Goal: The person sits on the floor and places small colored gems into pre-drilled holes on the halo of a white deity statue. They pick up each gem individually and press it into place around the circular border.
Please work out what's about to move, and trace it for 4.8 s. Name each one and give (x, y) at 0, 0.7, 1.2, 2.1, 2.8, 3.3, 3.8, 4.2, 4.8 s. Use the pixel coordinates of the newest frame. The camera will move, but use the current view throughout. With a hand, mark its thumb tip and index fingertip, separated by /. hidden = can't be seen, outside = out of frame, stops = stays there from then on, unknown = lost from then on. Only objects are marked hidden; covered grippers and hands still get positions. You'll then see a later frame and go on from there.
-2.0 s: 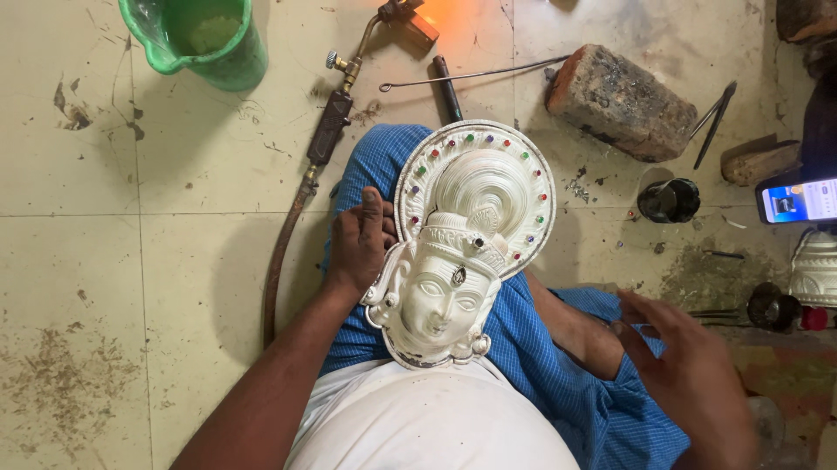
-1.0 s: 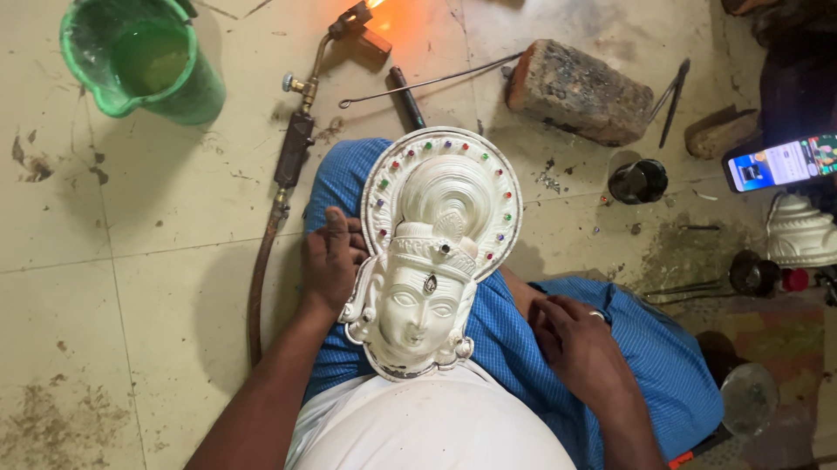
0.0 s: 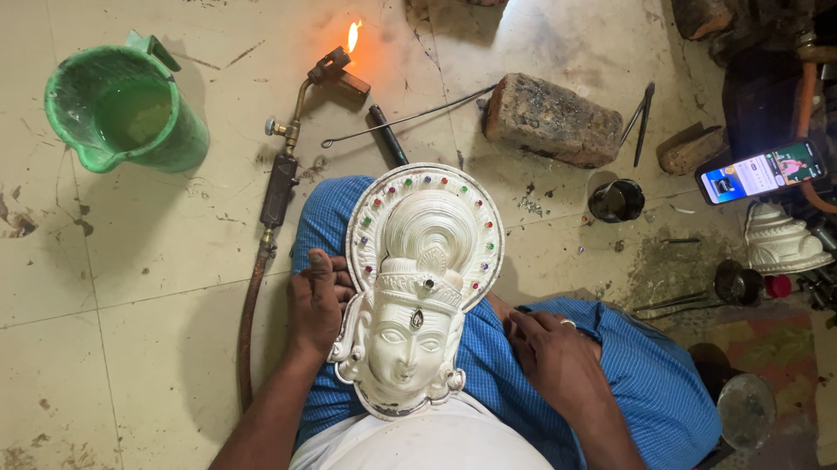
right hand: (517, 340)/(515, 312) (513, 342)/(510, 326) stops

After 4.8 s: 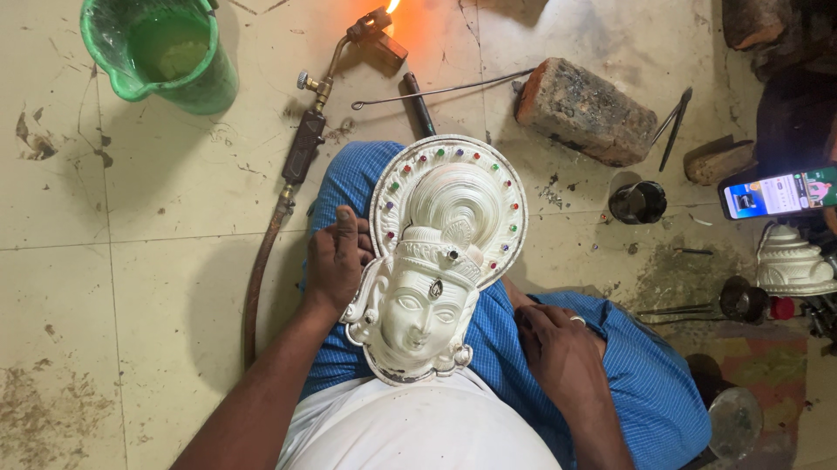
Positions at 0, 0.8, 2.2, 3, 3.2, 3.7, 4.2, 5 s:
right hand: (525, 331)/(524, 310) (525, 331)/(523, 310) (525, 330)/(523, 311) (522, 329)/(520, 315) (525, 330)/(522, 315) (522, 327)/(521, 314) (526, 330)/(525, 313) (510, 269)/(513, 255)

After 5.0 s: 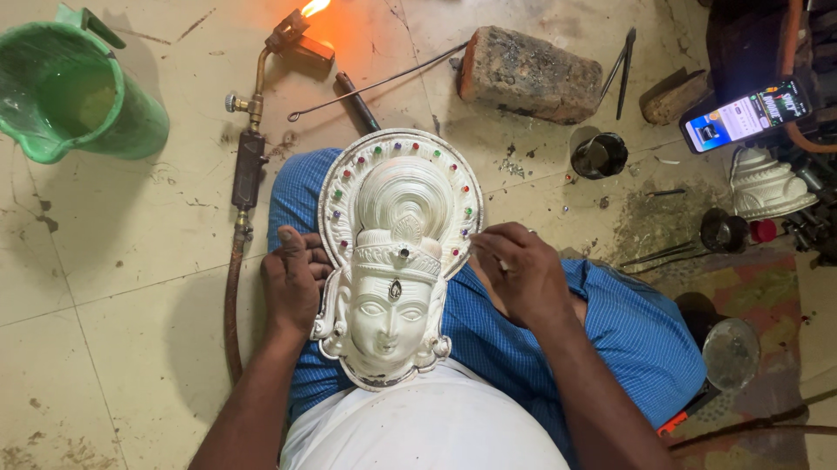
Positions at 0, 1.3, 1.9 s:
right hand: (474, 253)/(475, 239) (601, 233)/(607, 222) (544, 239)/(546, 235)

